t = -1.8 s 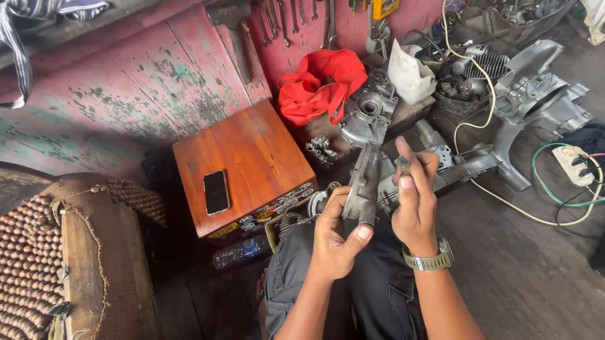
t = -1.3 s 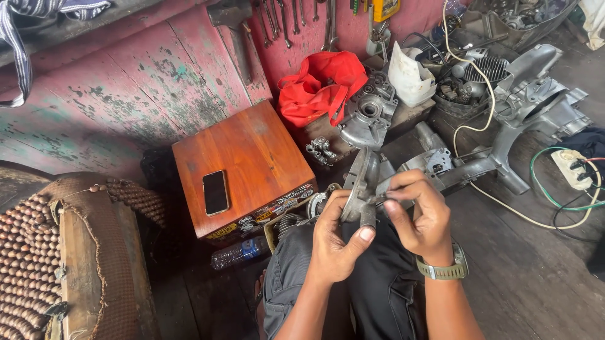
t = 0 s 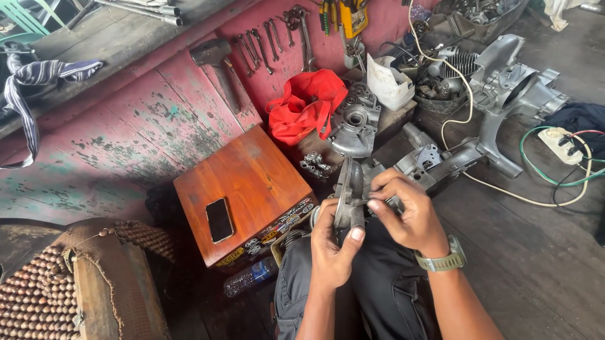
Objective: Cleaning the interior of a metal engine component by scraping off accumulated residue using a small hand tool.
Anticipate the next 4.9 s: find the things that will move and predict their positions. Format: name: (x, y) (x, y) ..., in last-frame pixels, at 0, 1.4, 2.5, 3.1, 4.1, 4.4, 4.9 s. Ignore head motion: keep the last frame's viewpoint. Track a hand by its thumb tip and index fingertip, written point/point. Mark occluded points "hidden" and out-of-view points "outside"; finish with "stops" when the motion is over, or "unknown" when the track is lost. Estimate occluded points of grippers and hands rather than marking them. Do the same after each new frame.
round gray metal engine cover: (350, 195) (354, 198) (362, 203) (355, 200) stops
small toothbrush-like cleaning tool: (374, 199) (383, 204) (395, 199) (393, 201) (384, 209) stops
left hand: (359, 229)/(357, 206) (370, 236)/(361, 212) (363, 242)/(365, 225) (370, 245)/(364, 224) (366, 244)/(362, 220) (377, 246)/(369, 217) (373, 242)/(368, 220)
right hand: (372, 202)/(379, 202) (372, 208)/(379, 201) (380, 205)/(391, 201) (378, 207)/(392, 203) (375, 213)/(388, 206) (372, 214)/(392, 212) (370, 211)/(399, 210)

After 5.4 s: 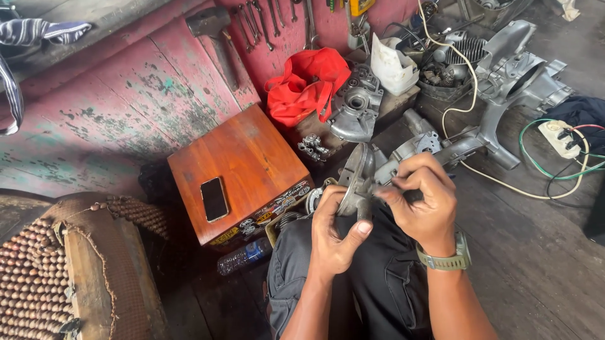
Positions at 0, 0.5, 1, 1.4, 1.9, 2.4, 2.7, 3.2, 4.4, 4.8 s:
round gray metal engine cover: (357, 179) (354, 179) (354, 179) (355, 177) (354, 177) (353, 177) (353, 176) (353, 176) (343, 176) (347, 176)
small toothbrush-like cleaning tool: (391, 187) (385, 190) (388, 191) (385, 195) (395, 184) (390, 192) (394, 185) (381, 194) (390, 191) (379, 195)
right hand: (382, 184)/(398, 193) (365, 190)/(394, 194) (375, 193)/(396, 196) (370, 192)/(386, 195) (384, 181)/(394, 187) (374, 193)/(388, 195) (386, 188)/(404, 194) (369, 196)/(388, 203) (372, 192)/(390, 194) (365, 191)/(380, 196)

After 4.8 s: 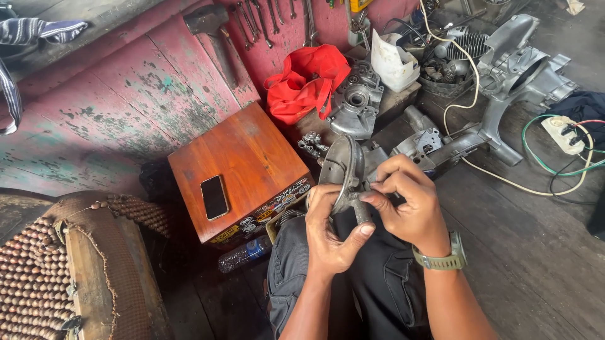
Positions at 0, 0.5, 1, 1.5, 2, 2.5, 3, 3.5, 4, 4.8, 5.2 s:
round gray metal engine cover: (344, 174) (344, 174) (350, 175) (341, 177) (340, 177) (344, 178) (353, 183) stops
small toothbrush-like cleaning tool: (376, 193) (388, 184) (377, 195) (401, 178) (397, 178) (396, 180) (387, 175) (394, 172) (379, 183) (404, 167) (406, 164)
left hand: (374, 227)/(355, 204) (360, 225)/(349, 205) (362, 231)/(354, 207) (327, 232)/(340, 206) (320, 231)/(336, 205) (306, 226)/(336, 201) (333, 236)/(343, 214) (335, 239)/(345, 216) (333, 235)/(344, 215) (303, 224)/(338, 203) (290, 216)/(332, 187)
right hand: (362, 188)/(377, 194) (378, 181)/(394, 191) (362, 194)/(373, 195) (395, 174)/(403, 175) (396, 177)/(395, 176) (395, 179)/(398, 175) (384, 179)/(379, 180) (395, 174)/(390, 179) (377, 184)/(376, 192) (408, 179)/(407, 165) (411, 175)/(417, 159)

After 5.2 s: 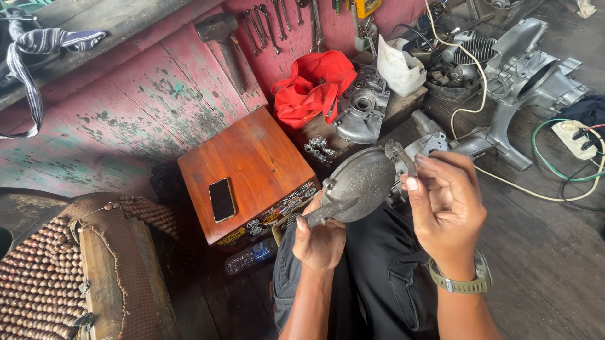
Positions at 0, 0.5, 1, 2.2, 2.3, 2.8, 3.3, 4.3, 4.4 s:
round gray metal engine cover: (359, 185) (352, 184) (349, 183) (341, 176) (341, 177) (341, 175) (342, 176) stops
small toothbrush-like cleaning tool: (410, 165) (422, 155) (422, 158) (397, 172) (389, 180) (381, 184) (389, 180) (395, 180) (395, 180)
left hand: (296, 216)/(337, 187) (267, 209)/(316, 179) (268, 208)/(312, 170) (265, 205)/(309, 163) (265, 205)/(310, 163) (267, 206)/(312, 163) stops
right hand: (415, 176)/(421, 160) (432, 169)/(435, 155) (433, 170)/(434, 158) (404, 179)/(396, 174) (392, 188)/(387, 188) (385, 191)/(381, 190) (386, 188)/(383, 179) (398, 181)/(395, 176) (398, 182)/(394, 176)

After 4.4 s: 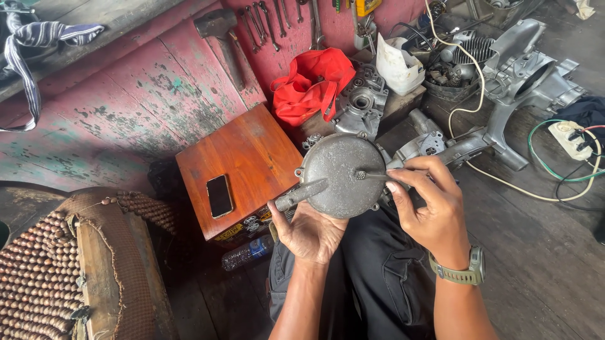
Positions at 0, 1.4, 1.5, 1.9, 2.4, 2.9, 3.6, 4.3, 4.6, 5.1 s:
round gray metal engine cover: (342, 176) (353, 179) (354, 180) (354, 179) (354, 179) (355, 178) (352, 180) (343, 177) (338, 177) (334, 176)
small toothbrush-like cleaning tool: (391, 177) (407, 172) (393, 177) (395, 175) (381, 181) (393, 174) (374, 182) (367, 184) (366, 184) (359, 190)
left hand: (264, 203)/(313, 161) (276, 198)/(330, 164) (276, 198)/(334, 164) (276, 197)/(334, 164) (278, 196)/(340, 167) (283, 196)/(339, 168) (285, 192)/(344, 173) (304, 198)/(327, 174) (311, 196)/(324, 173) (305, 191)/(321, 165)
right hand: (394, 179)/(390, 173) (411, 174)/(403, 171) (394, 179)/(384, 176) (395, 178)/(385, 174) (383, 183)/(372, 180) (395, 177)/(385, 175) (375, 184)/(366, 183) (369, 184)/(359, 183) (369, 184)/(360, 184) (354, 190)/(348, 192)

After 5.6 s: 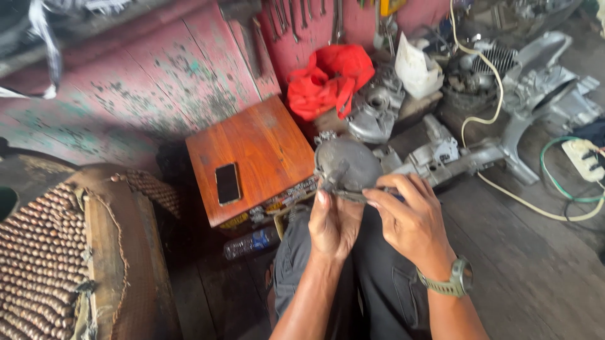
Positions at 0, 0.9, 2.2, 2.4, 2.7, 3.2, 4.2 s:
small toothbrush-like cleaning tool: (372, 196) (370, 198) (389, 199) (374, 197) (382, 199) (375, 197) (389, 198)
left hand: (323, 188)/(335, 158) (324, 201)/(329, 161) (304, 199)/(317, 159) (314, 201)/(322, 161) (316, 201)/(318, 160) (318, 204)/(320, 160) (287, 198)/(314, 160)
right hand: (371, 194)/(362, 197) (369, 197)/(363, 199) (389, 198)/(386, 204) (374, 195)/(370, 200) (383, 196)/(379, 203) (375, 195)/(371, 202) (393, 195)/(388, 200)

